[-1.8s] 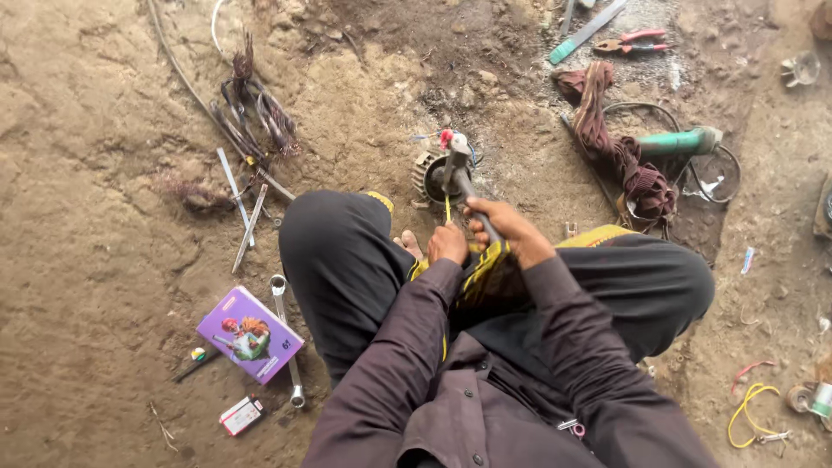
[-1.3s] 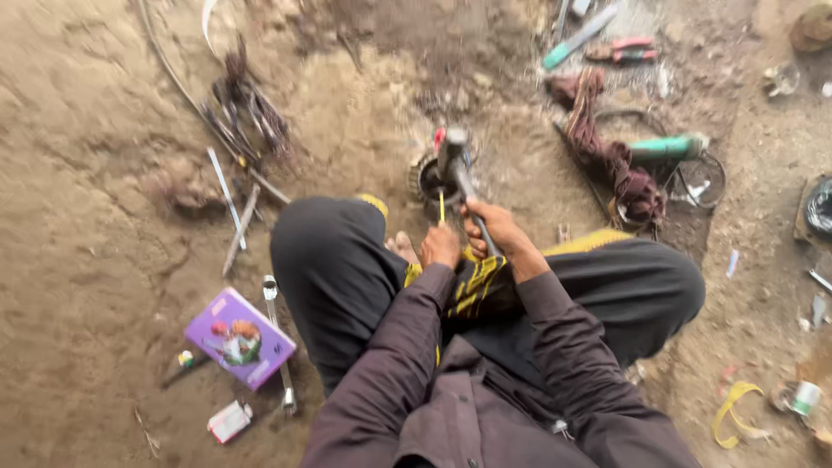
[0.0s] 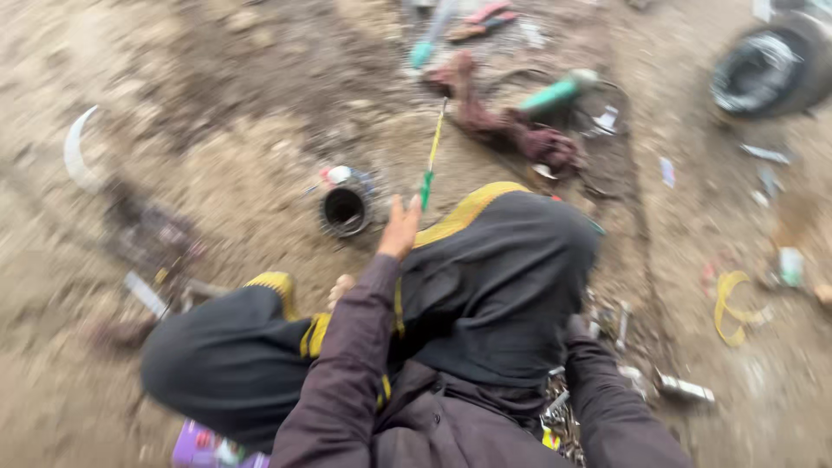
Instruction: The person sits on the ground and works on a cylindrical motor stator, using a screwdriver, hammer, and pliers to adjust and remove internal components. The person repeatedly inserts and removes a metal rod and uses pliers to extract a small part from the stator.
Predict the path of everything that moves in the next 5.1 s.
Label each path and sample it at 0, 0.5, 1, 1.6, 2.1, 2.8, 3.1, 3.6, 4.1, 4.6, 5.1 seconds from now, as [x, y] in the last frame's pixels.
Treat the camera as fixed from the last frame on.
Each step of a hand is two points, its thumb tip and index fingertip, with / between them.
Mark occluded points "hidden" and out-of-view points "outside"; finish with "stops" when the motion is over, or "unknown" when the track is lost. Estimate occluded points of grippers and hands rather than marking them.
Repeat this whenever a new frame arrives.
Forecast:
small screwdriver with yellow shaft and green handle: [433, 156] [470, 128] stops
orange-handled pliers: hidden [554, 209] [549, 209] [574, 134] [515, 153] [377, 220] [374, 228] [381, 245] [390, 256] stops
maroon cloth rag: [504, 126] [504, 126] [504, 126] [534, 103] [485, 147] stops
left hand: [415, 203]/[399, 194] [396, 329]/[389, 327] [374, 332]/[386, 321] [399, 253]/[394, 255] [410, 233]/[405, 229] [390, 225]/[411, 221] [384, 230]/[408, 227] [395, 218]/[419, 233] [405, 236]/[415, 241] [409, 234]/[413, 246] [411, 238]/[414, 255]
right hand: [508, 258]/[523, 254] [580, 265]/[590, 261] [552, 211]/[565, 214] [600, 134]/[590, 158] [524, 161]/[542, 164] [367, 199]/[377, 207] [358, 214]/[365, 216] [378, 251]/[379, 248] [393, 277]/[395, 285] [389, 274]/[394, 274] [390, 273]/[391, 275]

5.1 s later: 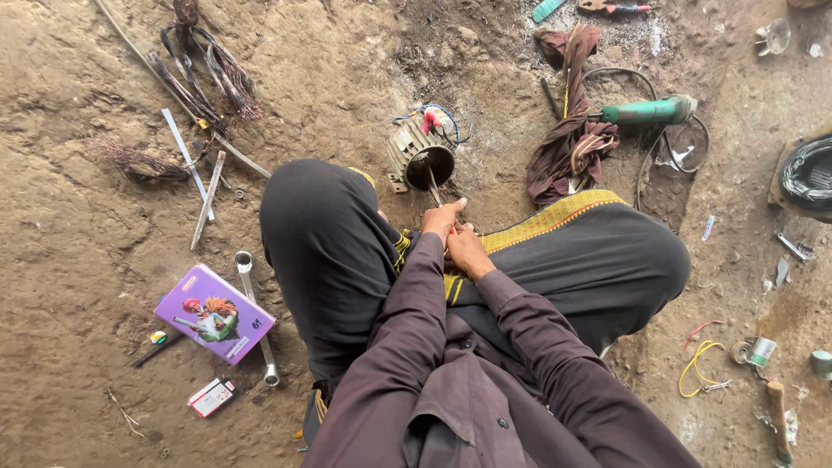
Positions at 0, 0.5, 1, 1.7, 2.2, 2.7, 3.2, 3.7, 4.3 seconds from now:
left hand: [467, 193]/[460, 210] [464, 188]/[460, 204] [461, 173]/[467, 188] [470, 188]/[466, 204] [470, 201]/[468, 209] [477, 201]/[468, 211] [475, 214]/[471, 222] [460, 224]/[461, 227] [459, 211]/[455, 214]
right hand: [442, 219]/[437, 221] [440, 216]/[441, 223] [439, 215]/[441, 219] [449, 216]/[455, 236] [446, 216]/[448, 227] [439, 209]/[427, 223] [425, 231]/[416, 230] [431, 229]/[437, 237] [428, 221]/[420, 226]

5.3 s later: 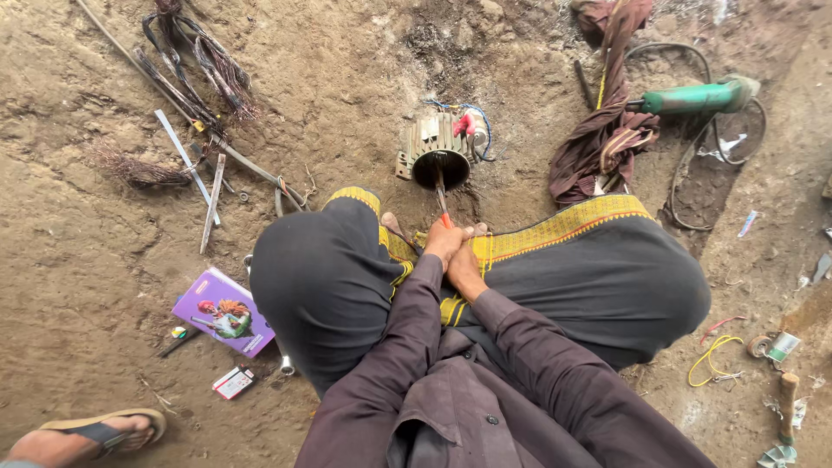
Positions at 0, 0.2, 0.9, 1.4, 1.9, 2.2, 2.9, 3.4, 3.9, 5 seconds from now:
cylindrical motor stator: [437, 153] [437, 153] [437, 153] [437, 153] [461, 124] [453, 120] [444, 115] [467, 124] hidden [450, 115]
orange-handled pliers: [443, 209] [442, 211] [455, 165] [624, 185] [662, 231] [611, 273] hidden hidden hidden hidden
long green-handled screwdriver: [585, 87] [585, 87] [585, 87] [585, 87] [585, 87] [585, 87] [732, 246] [792, 388] [320, 84] [248, 95]
left hand: [474, 225]/[461, 227] [473, 229]/[458, 227] [453, 187]/[464, 188] [436, 142]/[423, 157] [447, 112]/[424, 84] [444, 108]/[433, 63] [416, 117]/[404, 98] [460, 90]/[454, 71] [389, 313]/[287, 120] outside
right hand: [437, 232]/[445, 231] [435, 234]/[442, 234] [461, 184]/[455, 186] [679, 213]/[639, 230] [666, 241]/[653, 241] [646, 258]/[652, 260] [710, 285]/[719, 266] [758, 387]/[756, 350] [395, 256]/[421, 191] [542, 185]/[543, 165]

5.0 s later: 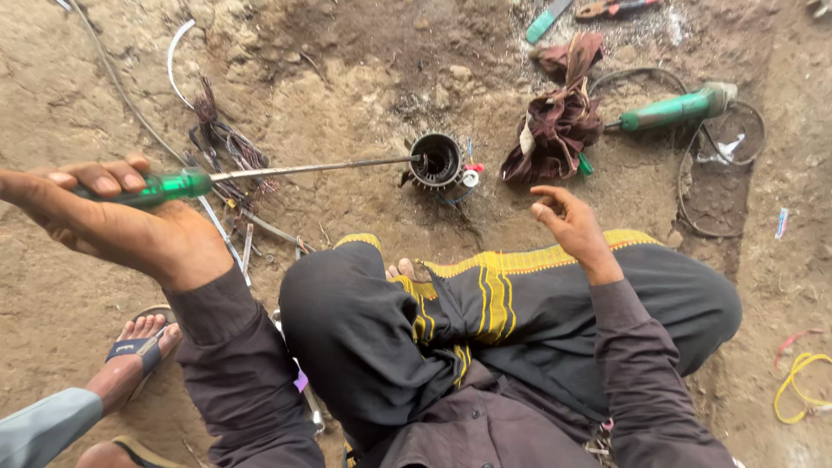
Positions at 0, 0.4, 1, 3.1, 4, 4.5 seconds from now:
orange-handled pliers: hidden hidden [573, 227] [607, 297] hidden hidden
long green-handled screwdriver: [266, 172] [269, 174] [261, 164] hidden [284, 221] [281, 225]
long metal rod with forked end: hidden hidden hidden hidden [776, 134] [604, 90]
left hand: [13, 198]/[79, 186] [18, 183]/[73, 169] [163, 150]/[117, 165] unknown
right hand: [535, 210]/[534, 192] [541, 210]/[539, 191] [492, 188]/[510, 171] [576, 299]/[588, 283] outside [575, 63]/[565, 106]

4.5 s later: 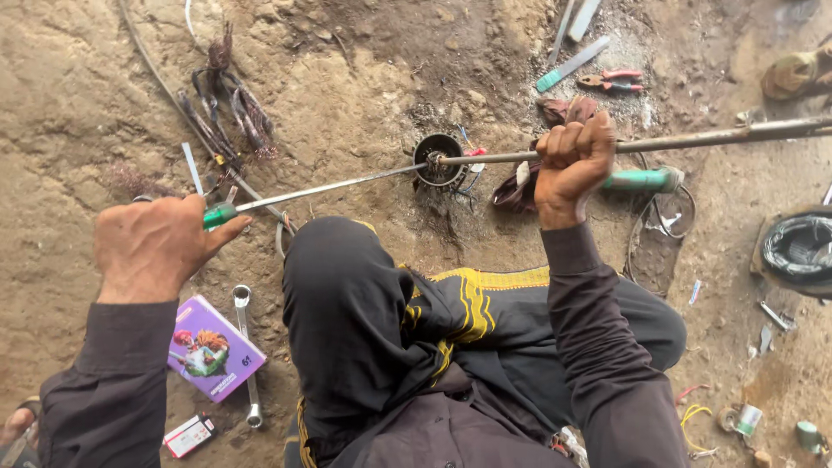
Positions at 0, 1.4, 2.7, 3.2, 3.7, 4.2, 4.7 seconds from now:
long green-handled screwdriver: [293, 196] [299, 194] [307, 213] [316, 221] stops
long metal rod with forked end: [624, 147] [604, 127] [568, 131] [560, 113] [559, 131] [580, 126] [563, 115]
left hand: [249, 222]/[187, 231] [235, 227]/[177, 237] [246, 255]/[205, 263] [270, 256]/[240, 259] stops
right hand: [606, 118]/[586, 152] [547, 118]/[528, 146] [538, 108]/[527, 138] [525, 96]/[513, 125] [533, 114]/[521, 141] [531, 106]/[519, 135] [526, 104]/[514, 135]

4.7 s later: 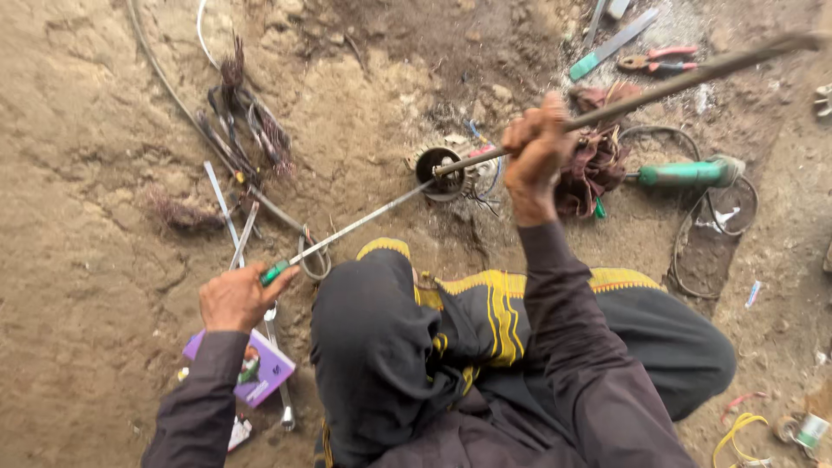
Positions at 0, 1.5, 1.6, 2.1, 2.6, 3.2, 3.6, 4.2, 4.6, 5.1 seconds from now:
cylindrical motor stator: [442, 173] [442, 173] [442, 173] [442, 173] [442, 173] [442, 173] [442, 173] [442, 173] [442, 173] [458, 164]
long green-handled screwdriver: [341, 234] [347, 231] [343, 232] [346, 233] [346, 235] [350, 226] [303, 233] [677, 218] [728, 316] [676, 336]
long metal rod with forked end: [598, 116] [576, 127] [583, 117] [605, 127] [600, 107] [629, 100] outside [727, 220] hidden hidden
left hand: [296, 274]/[268, 277] [304, 269]/[277, 272] [304, 270]/[279, 269] [304, 272]/[275, 280] [302, 274]/[277, 278] [306, 265]/[273, 271] [256, 279]/[168, 297] [637, 233]/[609, 234] [526, 220]/[523, 189] [450, 198]/[430, 130]
right hand: [555, 105]/[542, 139] [561, 97]/[547, 131] [556, 99]/[544, 131] [547, 107]/[530, 137] [531, 112]/[518, 139] [562, 99]/[537, 129] outside [697, 229]/[680, 234] [718, 303]/[718, 301] [614, 344]/[624, 351]

